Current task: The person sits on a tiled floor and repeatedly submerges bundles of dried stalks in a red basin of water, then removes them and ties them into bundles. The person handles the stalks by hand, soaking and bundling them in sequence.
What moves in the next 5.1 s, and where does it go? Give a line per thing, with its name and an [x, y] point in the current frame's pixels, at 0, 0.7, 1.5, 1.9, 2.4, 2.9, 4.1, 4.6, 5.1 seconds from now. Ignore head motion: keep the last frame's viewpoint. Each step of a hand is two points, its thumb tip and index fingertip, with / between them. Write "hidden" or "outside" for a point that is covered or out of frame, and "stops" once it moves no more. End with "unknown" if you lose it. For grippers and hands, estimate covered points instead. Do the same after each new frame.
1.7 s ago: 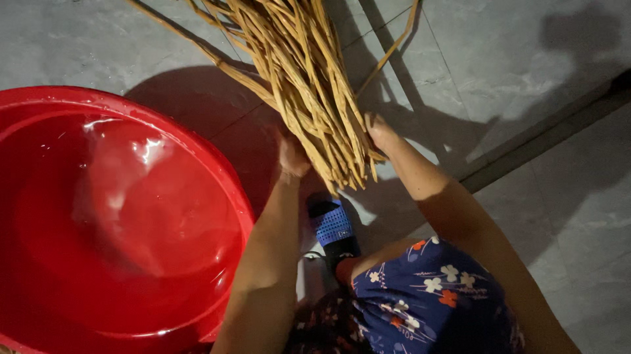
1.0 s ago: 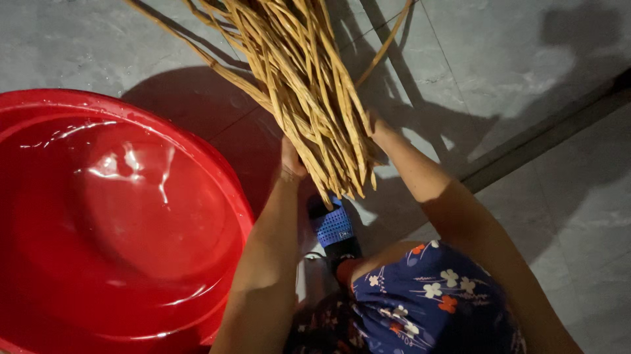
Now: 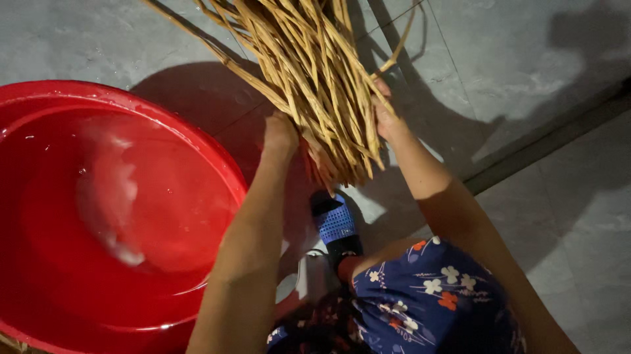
bundle of pale dried stalks: [306, 59] [300, 58] [306, 59] [304, 64] [308, 61] [306, 44] hidden [45, 268] [143, 238]
single bent dried stalk: [402, 41] [402, 41] [402, 41] [414, 45] [360, 35] [381, 144] hidden outside outside
left hand: [302, 122]/[281, 114] [267, 114]/[262, 108] [284, 121]/[274, 117] [295, 125]/[283, 121] [307, 127]/[292, 131] [336, 111]/[327, 106] unknown
right hand: [369, 91]/[363, 75] [358, 90]/[360, 82] [355, 99]/[351, 94] [394, 61]/[397, 64] [365, 86]/[365, 84] [342, 117]/[339, 93] unknown

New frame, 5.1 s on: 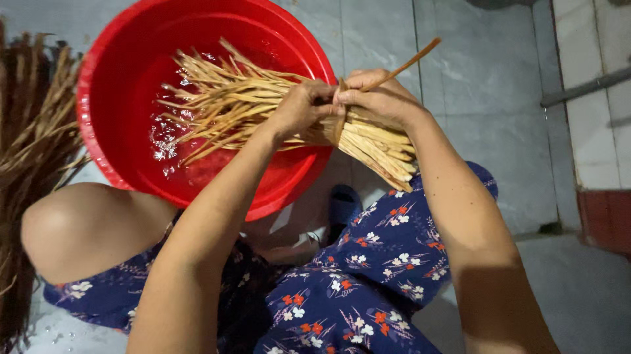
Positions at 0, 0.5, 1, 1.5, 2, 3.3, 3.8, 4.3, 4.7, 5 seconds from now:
bundle of pale dried stalks: [281, 106] [290, 112] [281, 109] [274, 112] [277, 110] [278, 126] stops
single bent dried stalk: [375, 84] [354, 75] [353, 77] [356, 85] [347, 89] [424, 87] [353, 114] [361, 118] [354, 114] [357, 113]
left hand: [343, 112]/[341, 100] [353, 103]/[346, 96] [341, 95]/[346, 87] [340, 95]/[341, 82] [329, 112]/[333, 99] [355, 118]/[345, 112] [356, 121]/[348, 117] [357, 121]/[353, 111] [352, 117]/[348, 112] [351, 118]/[350, 108]
right hand: [340, 97]/[338, 102] [355, 98]/[358, 58] [341, 115]/[340, 95] [336, 104]/[337, 94] [337, 101]/[335, 98] [355, 107]/[356, 94] [362, 113]/[363, 121] [367, 118]/[377, 126] [356, 106]/[359, 109] [363, 104]/[372, 104]

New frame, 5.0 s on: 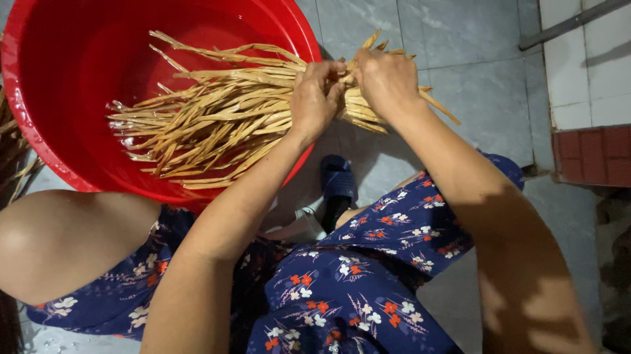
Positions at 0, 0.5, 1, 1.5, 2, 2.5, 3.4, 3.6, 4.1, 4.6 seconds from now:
bundle of pale dried stalks: [264, 106] [261, 105] [260, 103] [258, 105] [258, 107] [258, 107] [252, 105] [252, 104] [254, 102] [273, 96]
single bent dried stalk: [347, 81] [339, 87] [340, 87] [342, 95] [335, 95] [333, 89] [328, 100] [326, 96] [319, 95] hidden
left hand: [342, 87]/[339, 75] [343, 96]/[335, 83] [338, 83]/[326, 70] [333, 92]/[329, 80] [326, 100]/[321, 89] [322, 102]/[321, 89] [320, 106]/[320, 90] [318, 102]/[319, 87] [313, 103]/[312, 85] [304, 56]/[272, 10]
right hand: [354, 69]/[363, 68] [336, 85]/[344, 85] [337, 70]/[349, 67] [344, 103]/[349, 99] [341, 101]/[345, 98] [335, 99]/[344, 96] [335, 110]/[340, 101] [328, 105]/[332, 99] [360, 112]/[342, 117] [346, 98]/[349, 78]

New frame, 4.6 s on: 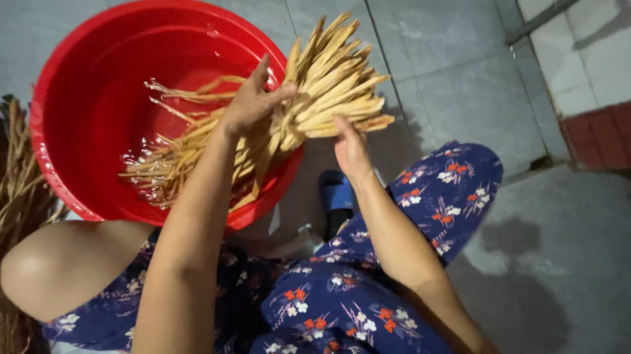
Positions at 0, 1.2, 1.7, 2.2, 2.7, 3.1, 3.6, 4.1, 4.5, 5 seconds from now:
bundle of pale dried stalks: [271, 128] [269, 87] [274, 99] [272, 108] [269, 115] [276, 125] [265, 129] [270, 147] [264, 144] [268, 151]
left hand: [293, 88]/[262, 54] [286, 96]/outside [281, 87]/[266, 30] [300, 126]/outside [292, 112]/[253, 9] [308, 107]/[249, 27] [296, 116]/[238, 7] [311, 118]/[249, 28] [311, 129]/[294, 54] [308, 117]/[295, 81]
right hand: [339, 120]/[340, 101] [323, 100]/[300, 37] [304, 93]/[302, 64] [309, 123]/[284, 17] [277, 89]/[279, 30] [277, 102]/[281, 19] [280, 108]/[267, 35] [277, 87]/[278, 63] [281, 86]/[266, 58] [274, 77]/[282, 78]

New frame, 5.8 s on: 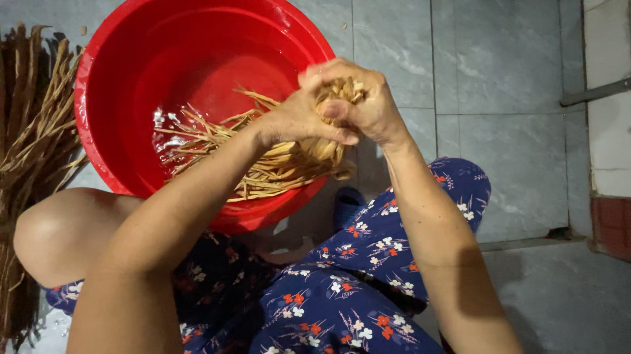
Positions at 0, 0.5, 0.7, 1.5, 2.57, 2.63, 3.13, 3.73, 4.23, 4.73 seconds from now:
bundle of pale dried stalks: [301, 152] [301, 155] [301, 155] [296, 146] [298, 135] [298, 132] [298, 131] [311, 150] stops
single long dried stalk: hidden hidden hidden hidden [382, 74] [387, 73] [398, 59] [411, 43] [346, 45] [365, 60]
left hand: [351, 143]/[356, 87] [347, 134]/[344, 100] [346, 133]/[342, 98] [342, 120]/[344, 80] [354, 117]/[341, 47] [354, 115]/[340, 46] [349, 109]/[341, 51] [367, 149]/[377, 77] [368, 140]/[374, 85] [368, 146]/[361, 52]
right hand: [325, 106]/[322, 90] [333, 69]/[331, 95] [334, 68]/[329, 96] [396, 50]/[375, 28] [416, 31]/[428, 23] [438, 16]/[452, 9] unknown

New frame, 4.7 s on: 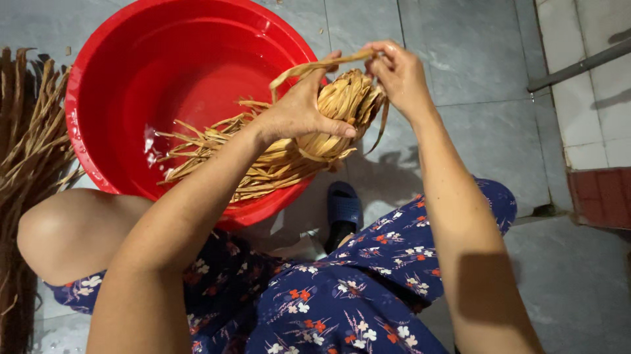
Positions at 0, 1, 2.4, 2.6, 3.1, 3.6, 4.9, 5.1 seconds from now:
bundle of pale dried stalks: [301, 146] [296, 139] [286, 135] [284, 135] [289, 140] [282, 141] [265, 172] [265, 172]
single long dried stalk: [340, 60] [367, 114] [343, 108] [337, 113] [340, 120] [340, 127] [326, 147] [350, 155]
left hand: [351, 137]/[335, 53] [356, 98]/[337, 55] [325, 84]/[335, 87] [309, 74]/[323, 83] [297, 69]/[316, 84] [312, 87]/[326, 108] [294, 56]/[301, 71] [272, 140]/[278, 102]
right hand: [369, 67]/[360, 58] [379, 169]/[377, 161] [345, 71]/[355, 70] [358, 74]/[353, 86] [401, 77]/[387, 88] [360, 34]/[365, 57] [333, 122]/[316, 126] [340, 124]/[329, 128]

